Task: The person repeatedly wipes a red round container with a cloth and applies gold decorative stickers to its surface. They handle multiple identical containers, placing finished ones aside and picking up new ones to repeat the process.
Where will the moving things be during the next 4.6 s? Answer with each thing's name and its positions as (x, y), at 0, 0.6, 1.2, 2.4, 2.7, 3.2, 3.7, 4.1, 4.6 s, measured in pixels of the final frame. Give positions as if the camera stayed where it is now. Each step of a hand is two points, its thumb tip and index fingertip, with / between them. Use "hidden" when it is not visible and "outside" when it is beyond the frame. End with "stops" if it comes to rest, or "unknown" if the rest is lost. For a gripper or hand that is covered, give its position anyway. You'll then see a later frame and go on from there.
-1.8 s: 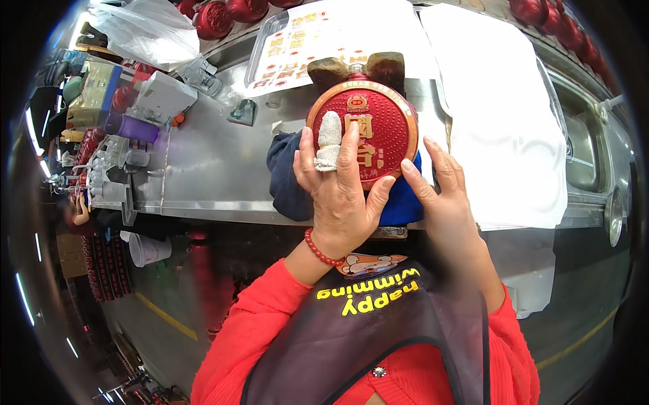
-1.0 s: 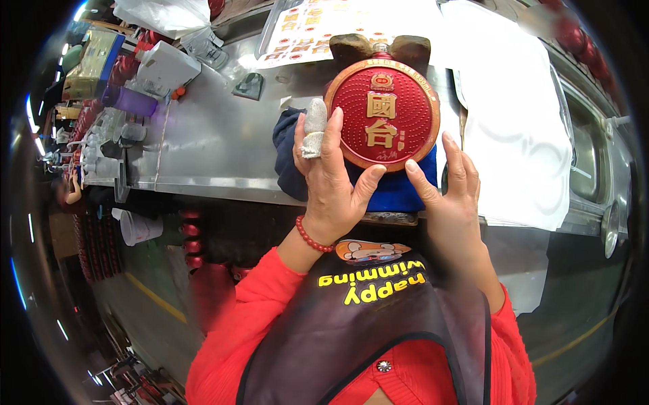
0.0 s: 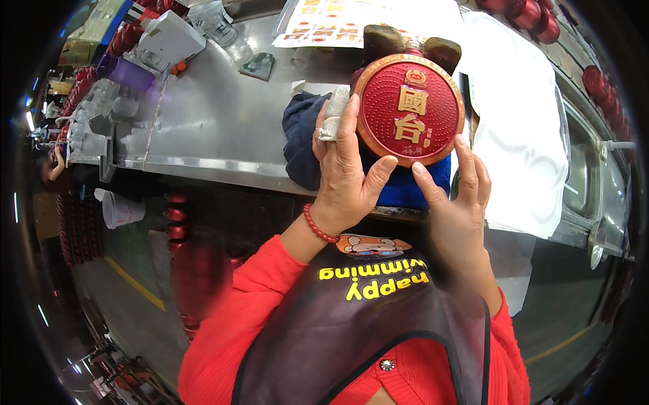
green scraper: (454, 184) hidden hidden (480, 150) (490, 154) (475, 98) (424, 158) (361, 66) (433, 162)
left hand: (399, 161)/(353, 98) (389, 155)/(345, 100) (405, 200)/(370, 135) (422, 216)/(444, 175) (449, 175)/(463, 124) (388, 105)/(381, 61) (371, 166)/(344, 105) (364, 170)/(342, 107) (401, 179)/(342, 92)
right hand: (438, 190)/(412, 165) (440, 187)/(416, 165) (443, 188)/(419, 166) (482, 144)/(488, 132) (490, 154)/(494, 141) (477, 83)/(476, 67) (435, 165)/(430, 140) (363, 64)/(368, 48) (427, 154)/(441, 125)

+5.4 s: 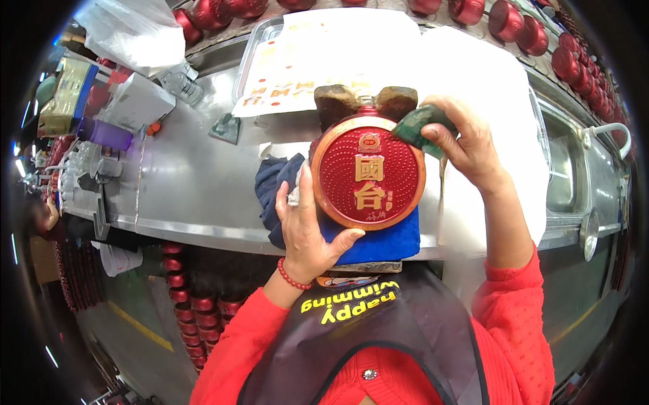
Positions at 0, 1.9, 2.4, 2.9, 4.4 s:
dark blue wiping cloth: (274, 192) (349, 129) (311, 199) (345, 210) (340, 210)
green scraper: (422, 130) (456, 192) (444, 193) (442, 196) (427, 164)
left hand: (368, 235)/(301, 167) (353, 124)/(348, 111) (318, 212)/(313, 188) (384, 246)/(401, 220) (363, 242)/(384, 226)
right hand: (422, 132)/(424, 106) (458, 190)/(459, 175) (447, 188)/(448, 172) (446, 190)/(445, 174) (443, 150)/(437, 147)

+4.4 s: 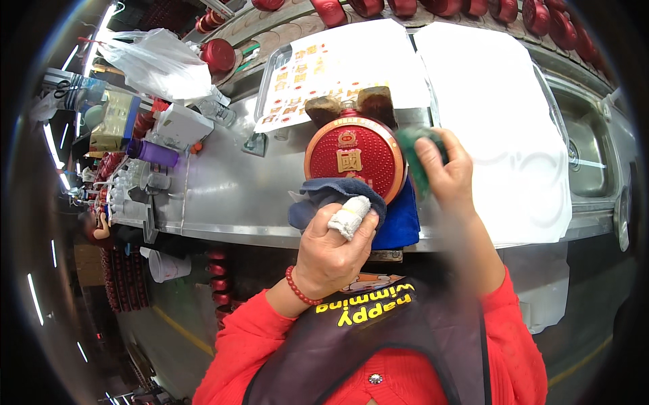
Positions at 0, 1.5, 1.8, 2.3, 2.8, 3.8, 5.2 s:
dark blue wiping cloth: (335, 200) (338, 155) (334, 155) (333, 164) (330, 170) (332, 163) (336, 191)
green scraper: (419, 154) (434, 167) (434, 167) (435, 173) (431, 178) (428, 181) (421, 197)
left hand: (363, 232)/(376, 213) (338, 171)/(342, 156) (333, 169)/(337, 156) (346, 193)/(351, 182) (365, 209)/(377, 192) (353, 199)/(364, 179) (354, 225)/(365, 202)
right hand: (430, 138)/(428, 137) (432, 162)/(433, 158) (433, 163)/(434, 157) (433, 169)/(434, 162) (428, 169)/(428, 162) (426, 175)/(428, 167) (417, 188)/(422, 178)

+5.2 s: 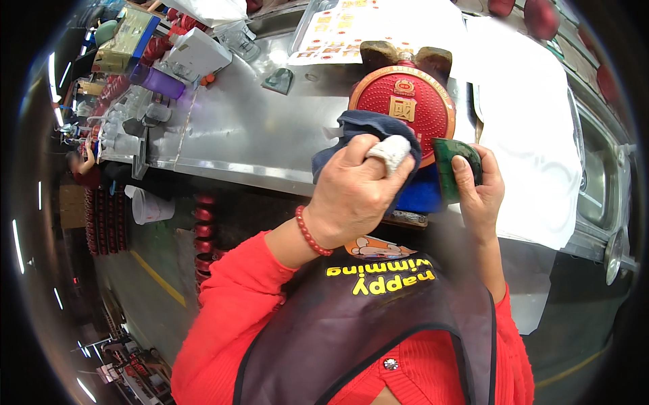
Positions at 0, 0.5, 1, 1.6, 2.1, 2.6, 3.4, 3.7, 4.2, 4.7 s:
red round bottle with gold rim: (403, 113) (403, 113) (403, 113) (403, 113) (403, 113) (403, 111) (254, 154) (191, 247) (225, 233) (228, 234)
dark blue wiping cloth: (367, 142) (352, 168) (375, 101) (379, 117) (329, 141) (313, 128) stops
green scraper: (455, 167) (456, 164) (457, 171) (492, 184) (459, 149) (502, 70) hidden hidden hidden hidden
left hand: (386, 180)/(404, 158) (365, 186)/(379, 166) (383, 82)/(391, 69) (410, 187)/(437, 172) (327, 131)/(328, 112) (367, 64)/(389, 76) (308, 154)/(277, 151) (160, 248)/(158, 255) (219, 223)/(217, 230) (224, 226)/(221, 234)
right hand: (455, 157)/(459, 150) (455, 156)/(459, 150) (457, 165)/(457, 160) (494, 177)/(495, 167) (456, 138)/(463, 127) (497, 57)/(492, 41) outside outside (540, 14)/(547, 7) unknown

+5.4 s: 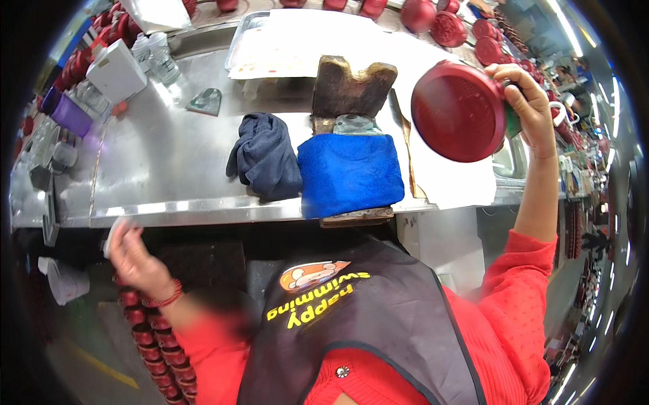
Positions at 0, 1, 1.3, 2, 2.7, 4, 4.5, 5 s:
red round bottle with plain rim: (458, 111) (365, 127) (364, 128) stops
gold lettering sticker: hidden hidden hidden (435, 90) (387, 128) (366, 129) (367, 124) (364, 128)
left hand: (130, 236)/(125, 225) (353, 112)/(329, 98) (352, 115)/(328, 98) (340, 106)/(329, 94) (345, 104)/(315, 86) (361, 153)/(315, 92) (361, 152)/(313, 95) (359, 98)/(332, 84)
right hand: (506, 86)/(495, 78) (371, 51)/(354, 52) (392, 50)/(381, 47) (437, 88)/(441, 89) (395, 99)/(403, 93) (366, 102)/(378, 93) (375, 85)/(383, 76) (381, 104)/(385, 91)

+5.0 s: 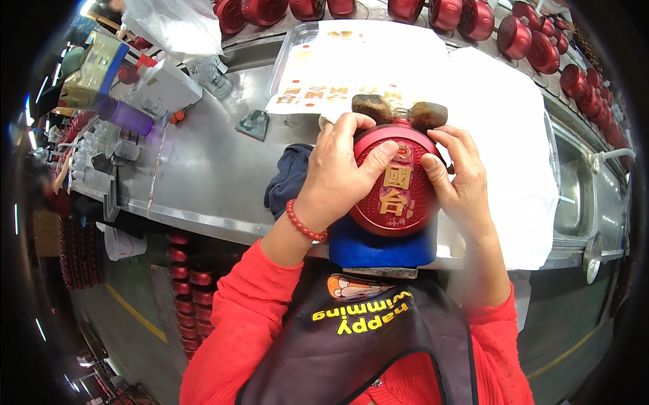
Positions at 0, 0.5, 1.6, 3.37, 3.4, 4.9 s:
green scraper: hidden hidden (466, 157) (456, 178) (457, 178) hidden
right hand: (422, 156)/(432, 137) (420, 158)/(430, 138) (450, 151)/(456, 120) (458, 167)/(456, 145) (459, 166)/(458, 145) (451, 193)/(432, 160)

